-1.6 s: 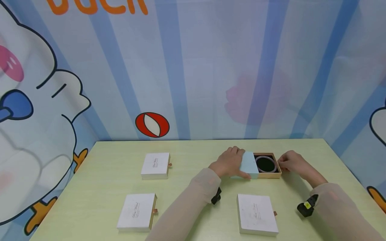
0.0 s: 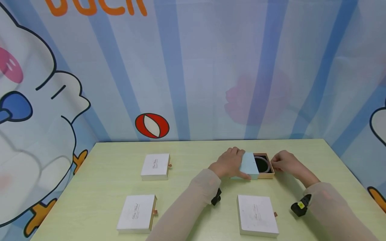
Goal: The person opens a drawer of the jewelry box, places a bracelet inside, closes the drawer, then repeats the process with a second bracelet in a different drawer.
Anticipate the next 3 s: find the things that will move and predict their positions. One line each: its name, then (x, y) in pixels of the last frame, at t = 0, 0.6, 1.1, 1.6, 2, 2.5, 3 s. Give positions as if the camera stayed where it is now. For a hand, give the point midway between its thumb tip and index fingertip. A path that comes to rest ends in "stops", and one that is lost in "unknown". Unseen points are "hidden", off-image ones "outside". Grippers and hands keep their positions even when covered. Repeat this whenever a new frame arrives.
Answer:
right hand: (266, 162) (262, 162) (260, 163) (257, 162) (254, 162) (252, 162) (251, 162)

